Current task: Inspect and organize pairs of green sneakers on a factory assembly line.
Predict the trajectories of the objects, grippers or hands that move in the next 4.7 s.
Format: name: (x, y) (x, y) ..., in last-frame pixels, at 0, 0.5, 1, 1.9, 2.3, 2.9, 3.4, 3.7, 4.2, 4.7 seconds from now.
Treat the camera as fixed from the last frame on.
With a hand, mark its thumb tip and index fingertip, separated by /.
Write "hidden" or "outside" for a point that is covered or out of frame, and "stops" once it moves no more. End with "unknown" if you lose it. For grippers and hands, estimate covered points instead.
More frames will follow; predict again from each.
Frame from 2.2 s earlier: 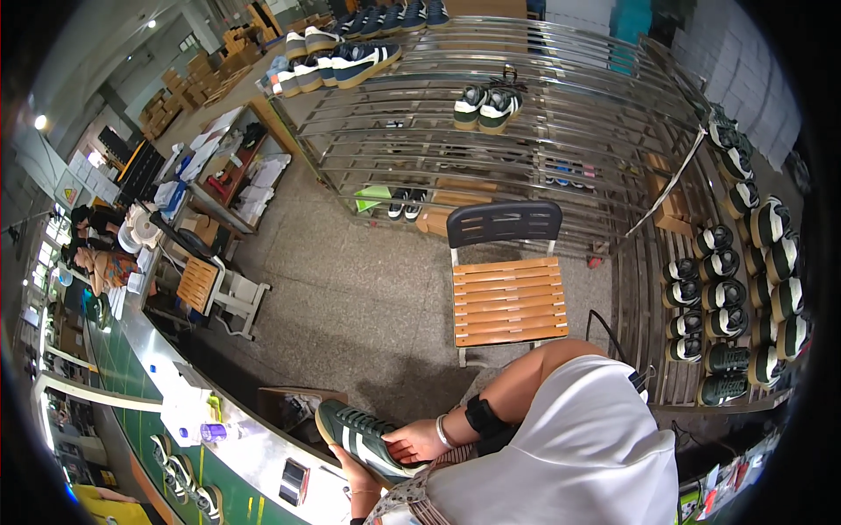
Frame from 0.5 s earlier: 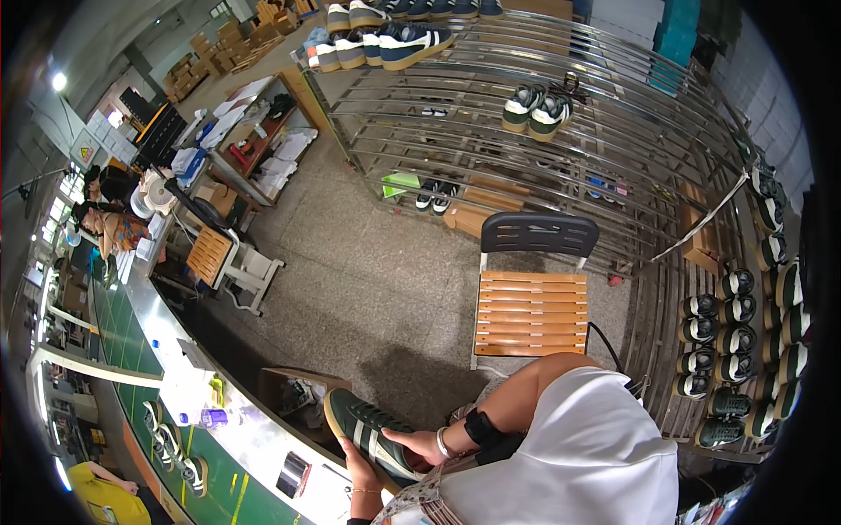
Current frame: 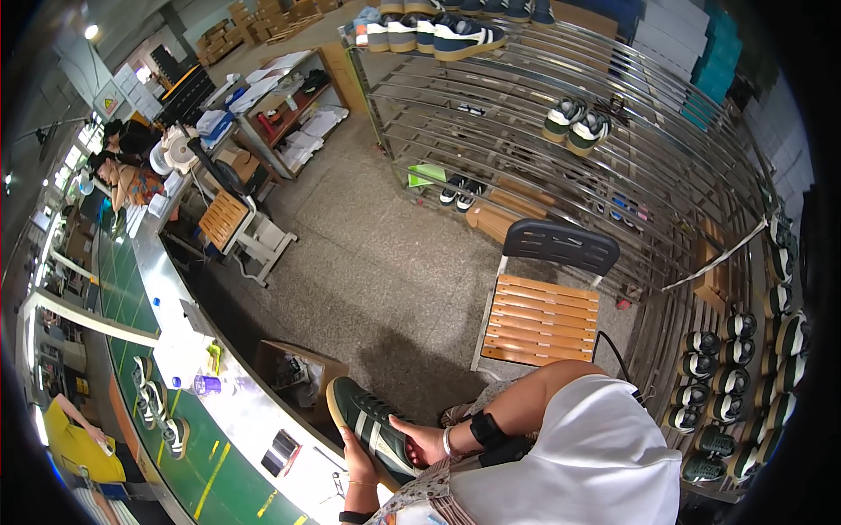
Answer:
green sneaker with white stripes: (373, 430) (363, 437) (353, 460) (349, 516) outside outside outside stops
left hand: (339, 428)/(360, 417) (333, 437)/(356, 426) (327, 462)/(344, 446) (332, 518)/(349, 506) outside outside outside outside outside outside
right hand: (388, 415)/(411, 441) (379, 421)/(402, 442) (360, 442)/(388, 458) (341, 487)/(376, 494) outside outside outside outside outside outside

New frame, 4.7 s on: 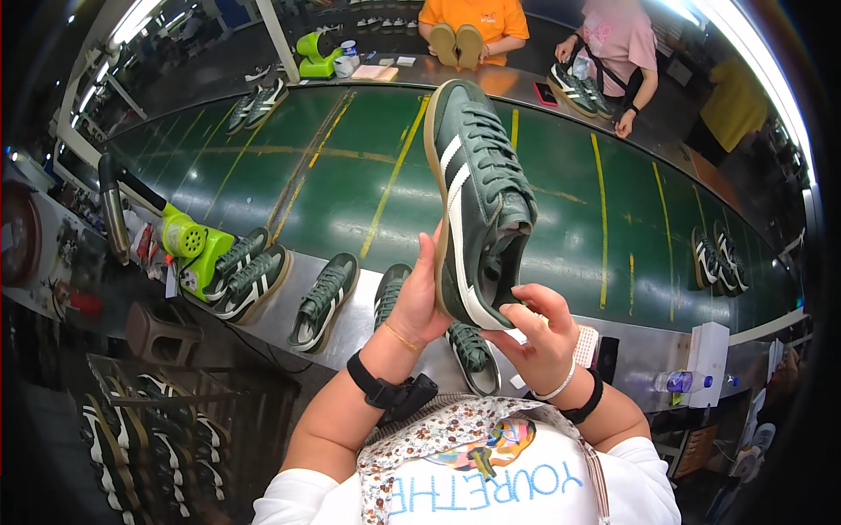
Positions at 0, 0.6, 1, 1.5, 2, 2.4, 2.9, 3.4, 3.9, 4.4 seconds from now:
green sneaker with white stripes: (480, 203) (472, 210) (452, 240) (452, 298) (484, 360) (381, 322) (348, 310) (337, 300) (334, 296) (306, 305)
green sneaker with white stripes: (325, 302) (325, 302) (325, 302) (325, 302) (327, 299) (323, 298) (312, 303) (314, 293) (303, 285) (306, 291)
left hand: (418, 228)/(469, 214) (408, 236)/(460, 222) (417, 256)/(455, 240) (304, 316)/(292, 297) (318, 322)/(314, 291) (315, 321)/(323, 305) (306, 320)/(324, 310) (303, 310)/(325, 303) (297, 306)/(318, 296) (269, 284)/(326, 281)
right hand: (487, 332)/(505, 309) (478, 346)/(499, 321) (475, 300)/(492, 255) (515, 346)/(520, 313) (499, 421)/(515, 382) (437, 376)/(434, 344) (394, 349)/(386, 330) (387, 338)/(377, 324) (388, 334)/(378, 312) (439, 304)/(383, 294)

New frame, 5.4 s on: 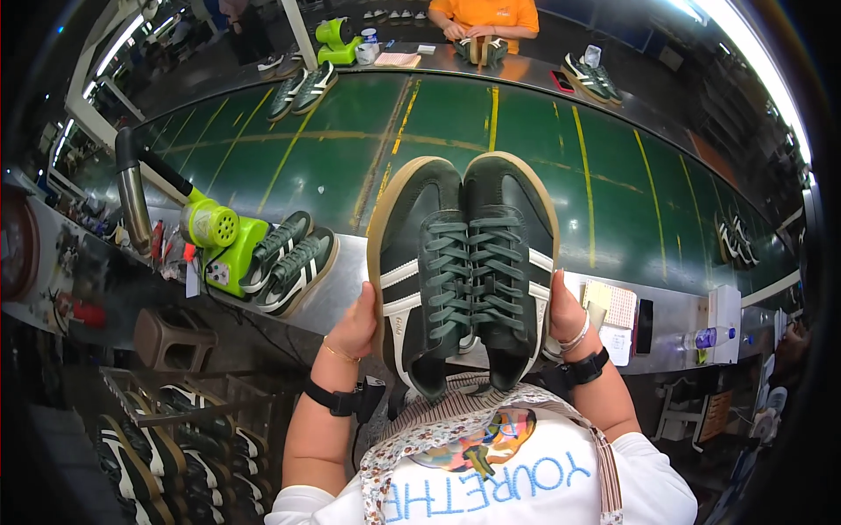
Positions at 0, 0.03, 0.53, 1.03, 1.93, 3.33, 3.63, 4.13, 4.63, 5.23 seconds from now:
green sneaker with white stripes: (510, 265) (510, 266) (511, 262) (513, 259) (501, 282) (563, 241) (567, 241) (566, 239) (577, 258) (659, 386)
green sneaker with white stripes: (420, 272) (421, 272) (416, 269) (416, 270) (431, 285) (381, 239) (385, 239) (388, 234) (387, 249) (608, 339)
left hand: (367, 280)/(409, 275) (370, 281)/(408, 277) (379, 276)/(398, 262) (391, 264)/(406, 246) (415, 276)/(447, 272) (379, 265)/(377, 251) (376, 265)/(380, 255) (381, 263)/(384, 253) (359, 280)/(382, 250) (598, 299)/(626, 351)
right hand: (561, 267)/(509, 263) (560, 266)/(511, 265) (552, 262)/(528, 256) (550, 252)/(534, 247) (518, 264)/(487, 268) (572, 261)/(563, 250) (579, 261)/(568, 252) (582, 262)/(567, 254) (612, 276)/(581, 250) (682, 416)/(645, 367)

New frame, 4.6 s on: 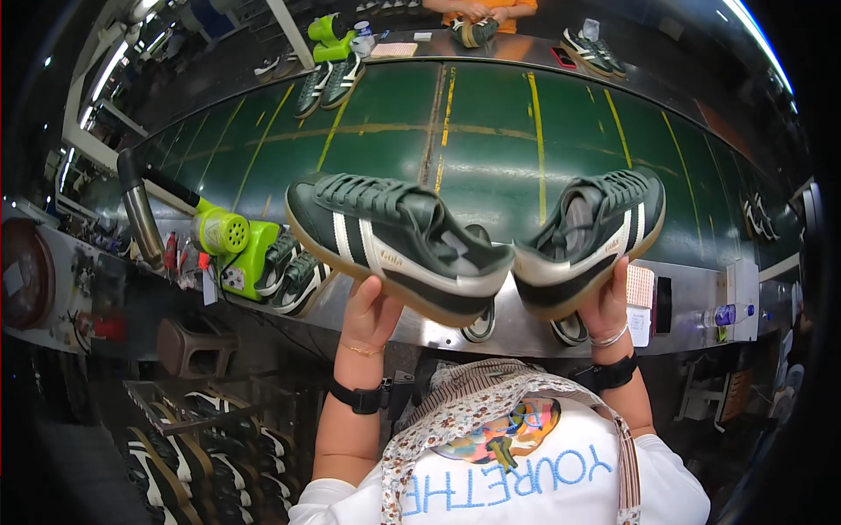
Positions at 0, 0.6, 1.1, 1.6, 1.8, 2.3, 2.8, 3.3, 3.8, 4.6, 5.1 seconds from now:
green sneaker with white stripes: (480, 315) (480, 315) (480, 315) (480, 315) (480, 315) (480, 315) (480, 315) (480, 315) (480, 315) (507, 275) (509, 283)
green sneaker with white stripes: (589, 240) (685, 370) (712, 414) (723, 423) (731, 411) (674, 331) (545, 319) (468, 308) (430, 291) (428, 267) (428, 267)
green sneaker with white stripes: (394, 245) (612, 319) (675, 368) (708, 380) (706, 372) (627, 326) (261, 339) (224, 311) (329, 322) (394, 289) (388, 301)
left hand: (368, 280)/(390, 246) (613, 281)/(644, 333) (694, 337)/(690, 378) (726, 350)/(723, 392) (724, 340)/(722, 379) (615, 321)/(639, 319) (226, 374)/(249, 336) (189, 334)/(212, 311) (284, 313)/(328, 307) (375, 288)/(366, 274) (375, 300)/(385, 282)
right hand: (625, 257)/(593, 232) (701, 400)/(664, 350) (716, 439)/(705, 396) (716, 446)/(720, 446) (728, 432)/(729, 433) (669, 375)/(682, 324) (569, 365)/(566, 314) (484, 355)/(485, 302) (437, 308)/(458, 275) (515, 333)/(522, 293) (401, 364)/(389, 344)

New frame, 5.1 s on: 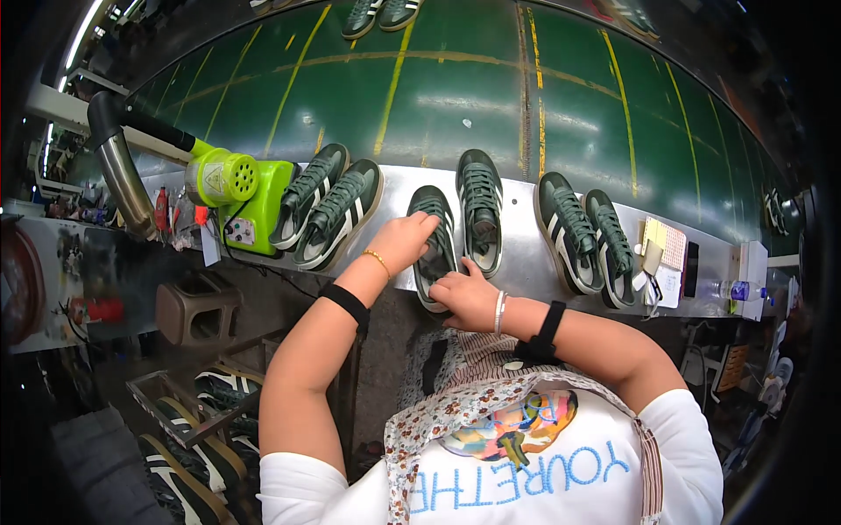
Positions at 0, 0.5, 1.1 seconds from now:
green sneaker with white stripes: (432, 247) (434, 278) (419, 218)
left hand: (420, 247)/(432, 225) (419, 233)/(427, 221) (482, 233)/(479, 197)
right hand: (454, 321)/(441, 299) (454, 329)/(445, 295) (490, 285)/(490, 272)

